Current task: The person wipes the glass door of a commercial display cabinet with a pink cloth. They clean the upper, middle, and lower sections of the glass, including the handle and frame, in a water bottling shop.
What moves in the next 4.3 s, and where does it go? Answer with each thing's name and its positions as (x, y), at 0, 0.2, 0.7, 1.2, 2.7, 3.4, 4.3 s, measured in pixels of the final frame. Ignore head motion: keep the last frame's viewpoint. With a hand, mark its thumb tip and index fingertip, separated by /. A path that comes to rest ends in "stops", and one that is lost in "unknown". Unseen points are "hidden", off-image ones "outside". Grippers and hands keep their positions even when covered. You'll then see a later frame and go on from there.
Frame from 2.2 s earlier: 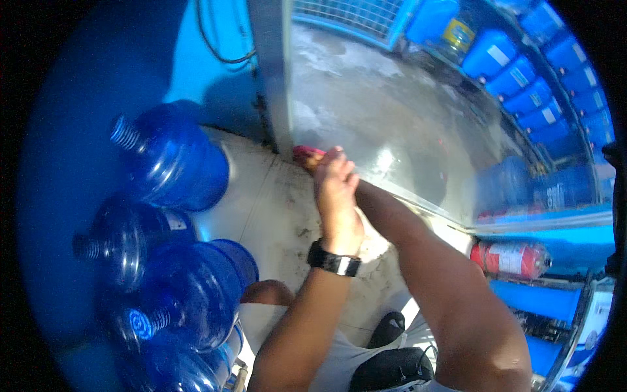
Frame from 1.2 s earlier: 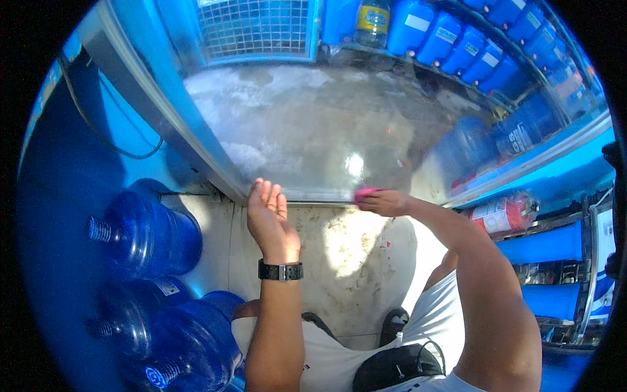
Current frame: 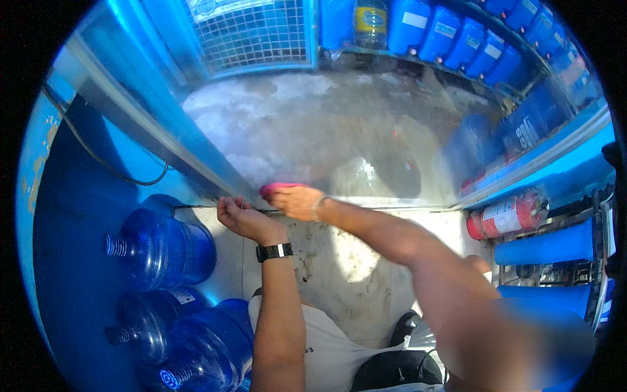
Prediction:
pink cloth: (278, 189) (277, 189) (499, 153) (312, 91) (457, 196) (549, 150) (551, 148)
left hand: (229, 204)/(225, 197) (231, 203)/(226, 196) (239, 195)/(235, 189) (250, 192)/(246, 186) (242, 187)/(243, 182) (253, 182)/(250, 178) (258, 168)/(260, 180)
right hand: (294, 210)/(281, 204) (295, 208)/(278, 202) (485, 161)/(498, 149) (338, 130)/(303, 114) (467, 189)/(470, 193) (543, 146)/(550, 152) (546, 144)/(556, 147)

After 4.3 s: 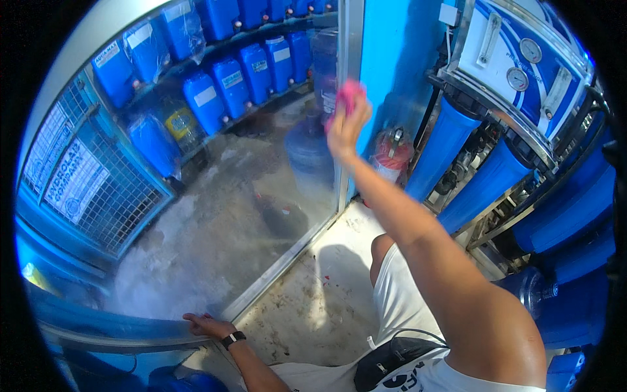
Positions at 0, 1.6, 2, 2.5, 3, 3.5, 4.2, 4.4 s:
pink cloth: (347, 100) (288, 277) (321, 234) (250, 309) (291, 211) (256, 207) (214, 262) (272, 269)
left hand: (183, 313)/(194, 317) (184, 318)/(193, 322) (189, 314)/(195, 318) (190, 312)/(198, 316) (189, 311)/(197, 315) (191, 309)/(199, 314) (187, 322)/(190, 326) (191, 334)/(193, 335)
right hand: (339, 103)/(351, 93) (292, 265)/(293, 263) (322, 224)/(319, 228) (251, 302)/(252, 304) (300, 194)/(296, 186) (246, 227)/(247, 214) (222, 275)/(209, 277) (271, 284)/(266, 282)

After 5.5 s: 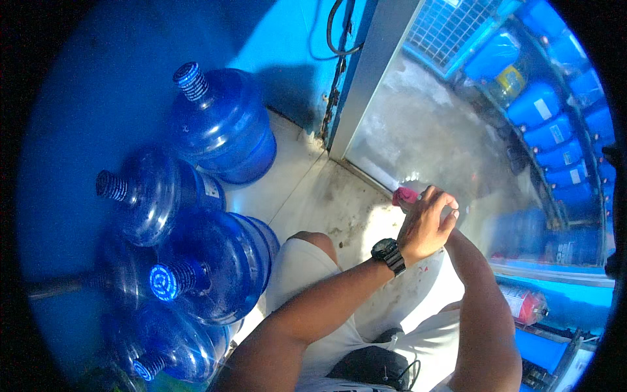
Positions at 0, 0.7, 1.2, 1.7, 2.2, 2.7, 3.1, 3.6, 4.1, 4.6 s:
pink cloth: (405, 197) (368, 148) (369, 142) (361, 157) hidden (472, 10) (455, 175) (598, 152) hidden (520, 227)
left hand: (455, 213)/(452, 205) (445, 171)/(439, 167) (450, 171)/(444, 163) (431, 166)/(427, 160) (393, 137)/(382, 131) (368, 130)/(362, 128) (382, 132)/(375, 128) (389, 133)/(381, 130) (409, 141)/(373, 119) (417, 145)/(375, 112)
right hand: (415, 220)/(407, 207) (397, 194)/(388, 185) (374, 166)/(362, 154) (377, 186)/(365, 174) unknown

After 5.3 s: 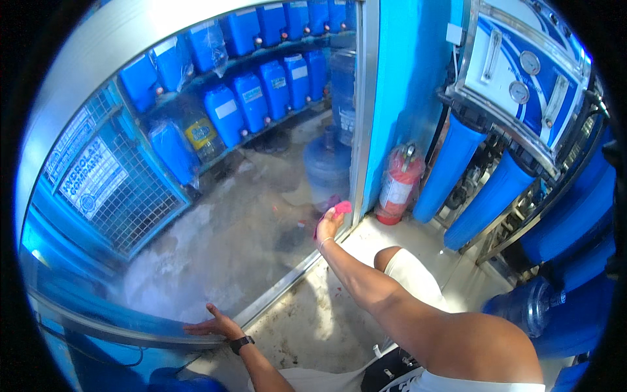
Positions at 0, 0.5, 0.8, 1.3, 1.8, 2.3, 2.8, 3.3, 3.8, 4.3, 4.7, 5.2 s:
pink cloth: (336, 213) (350, 71) (352, 109) (133, 226) (342, 57) (235, 102) (332, 27) (118, 224) (224, 271) (178, 211) (89, 182) (287, 77)
left hand: (209, 301)/(183, 328) (207, 301)/(183, 327) (209, 301)/(187, 325) (210, 302)/(182, 314) (197, 260)/(187, 224) (198, 260)/(190, 224) unknown
right hand: (332, 203)/(342, 204) (335, 91)/(353, 76) (337, 117)/(354, 107) (158, 253)/(127, 255) (324, 66)/(345, 52) (238, 141)/(219, 110) (307, 31)/(338, 26) (132, 237)/(112, 214) (228, 243)/(236, 227) (195, 164)/(200, 152) (379, 210)/(375, 207) (350, 242)/(345, 240)

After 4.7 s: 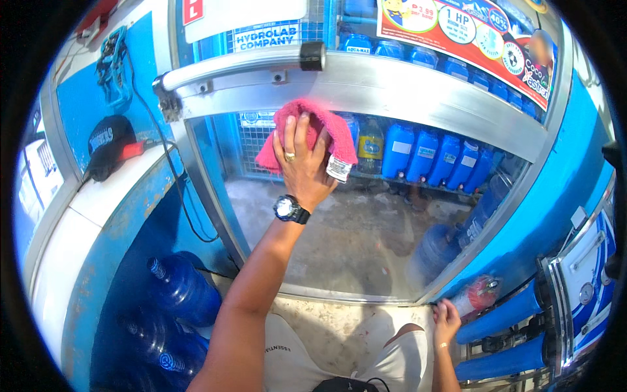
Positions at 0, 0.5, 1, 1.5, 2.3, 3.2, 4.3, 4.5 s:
pink cloth: (310, 135) (461, 183) (279, 206) (231, 166) (227, 195) (237, 233) (255, 274) (235, 239)
left hand: (339, 160)/(327, 133) (453, 201)/(471, 185) (307, 216)/(304, 206) (259, 169)/(243, 151) (246, 199)/(235, 191) (251, 231)/(247, 226) (265, 265)/(265, 264) (250, 233)/(251, 232)
right hand: (442, 304)/(442, 300) (410, 307)/(408, 303) (436, 330)/(434, 327) (433, 317)/(431, 314) (438, 320)/(435, 318) (428, 326)/(427, 321) stops

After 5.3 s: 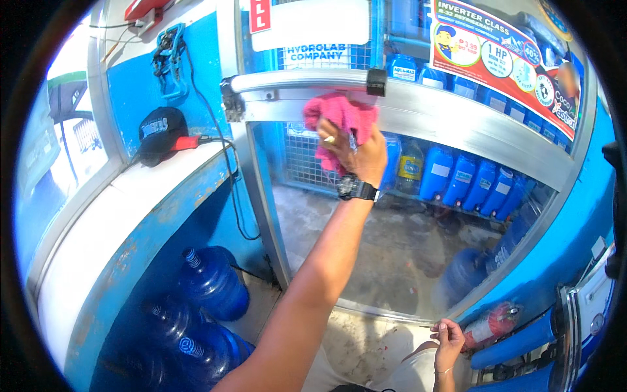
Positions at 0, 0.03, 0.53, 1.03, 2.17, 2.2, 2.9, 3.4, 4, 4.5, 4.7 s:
pink cloth: (341, 123) (348, 124) (383, 129) (396, 145) (412, 129) (418, 145) (476, 117) (528, 138) (551, 154) (561, 176) (546, 181)
left hand: (370, 124)/(346, 110) (379, 126)/(358, 110) (408, 159)/(391, 120) (426, 170)/(427, 133) (429, 164)/(428, 129) (433, 172)/(433, 137) (481, 154)/(478, 121) (531, 174)/(530, 140) (555, 192)/(556, 153) (556, 213)/(565, 176) (552, 218)/(559, 180)
right hand: (441, 323)/(440, 320) (440, 321)/(439, 318) (443, 334)/(441, 331) (443, 340)/(441, 337) (437, 351)/(434, 348) (436, 351)/(434, 348) (439, 349)/(436, 346) (435, 348)/(432, 346) (442, 355)/(440, 353) (442, 362)/(440, 359) (444, 364)/(443, 361)

